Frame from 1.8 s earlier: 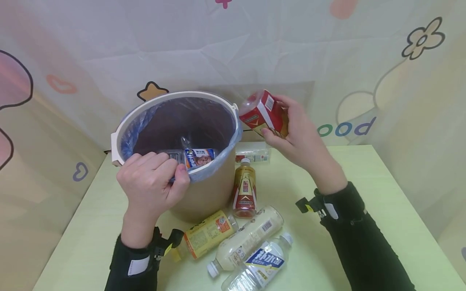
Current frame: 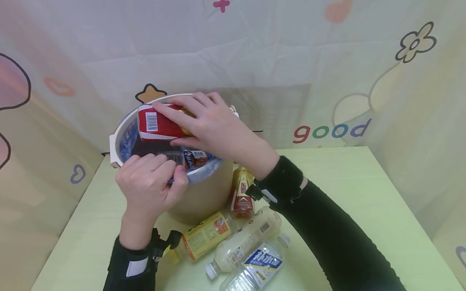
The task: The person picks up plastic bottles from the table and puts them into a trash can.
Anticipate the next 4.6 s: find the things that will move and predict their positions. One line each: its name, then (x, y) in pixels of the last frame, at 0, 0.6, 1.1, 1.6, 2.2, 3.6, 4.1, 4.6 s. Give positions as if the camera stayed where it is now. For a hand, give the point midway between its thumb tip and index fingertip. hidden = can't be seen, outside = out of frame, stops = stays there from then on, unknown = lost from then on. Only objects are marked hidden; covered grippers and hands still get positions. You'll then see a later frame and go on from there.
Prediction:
red and gold label tea bottle: (175, 124) (174, 140) (176, 145) (190, 153) stops
clear bottle with blue label: (257, 267) (257, 267) (257, 267) (257, 267) (257, 267) (257, 267) (257, 267) (251, 276)
right hand: (173, 128) (175, 141) (179, 147) (181, 145) (183, 139) (240, 219) (241, 276) (242, 278)

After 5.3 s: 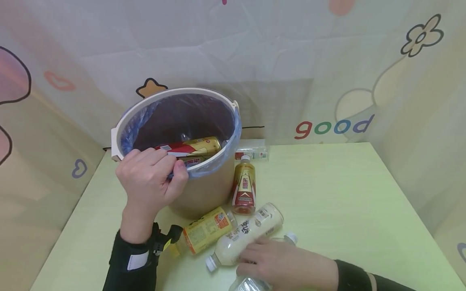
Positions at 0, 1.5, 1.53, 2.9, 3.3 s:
clear bottle with blue label: (258, 273) (257, 263) (257, 259) (215, 111) (186, 105)
right hand: (248, 278) (248, 261) (250, 257) (209, 112) (182, 108)

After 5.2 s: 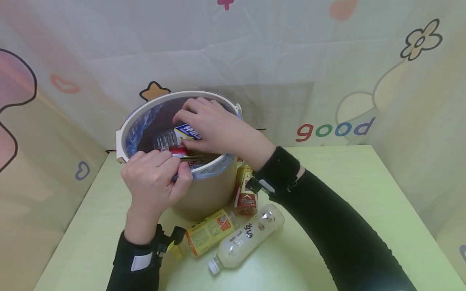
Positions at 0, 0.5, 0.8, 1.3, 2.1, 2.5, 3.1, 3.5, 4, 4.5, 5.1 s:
cream milk tea bottle: (248, 237) (248, 237) (248, 237) (248, 237) (248, 237) (248, 237) (247, 237) (247, 238) (249, 240) (251, 242) (261, 220)
right hand: (187, 133) (190, 126) (207, 126) (254, 164) (250, 219) (246, 227) (245, 232) (248, 235) (249, 237) (250, 238) (262, 216)

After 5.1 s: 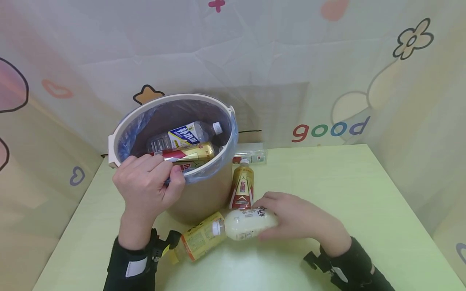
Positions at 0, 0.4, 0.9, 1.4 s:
cream milk tea bottle: (256, 222) (259, 216) (262, 179) (248, 130)
right hand: (258, 218) (266, 211) (270, 183) (259, 140)

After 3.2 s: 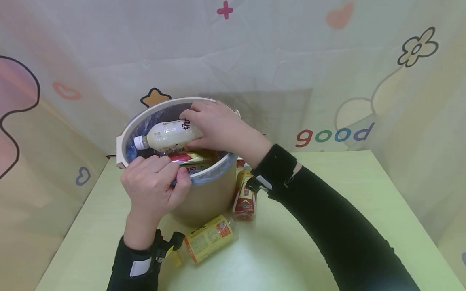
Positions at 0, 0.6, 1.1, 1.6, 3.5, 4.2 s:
right hand: (191, 135) (190, 136) (187, 133) (221, 115) (245, 177) (253, 180)

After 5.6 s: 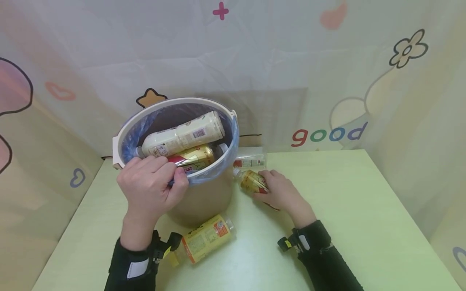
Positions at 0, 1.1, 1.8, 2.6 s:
red and gold label tea bottle: (260, 187) (277, 163) (260, 97) (202, 92)
right hand: (258, 182) (274, 161) (255, 100) (204, 96)

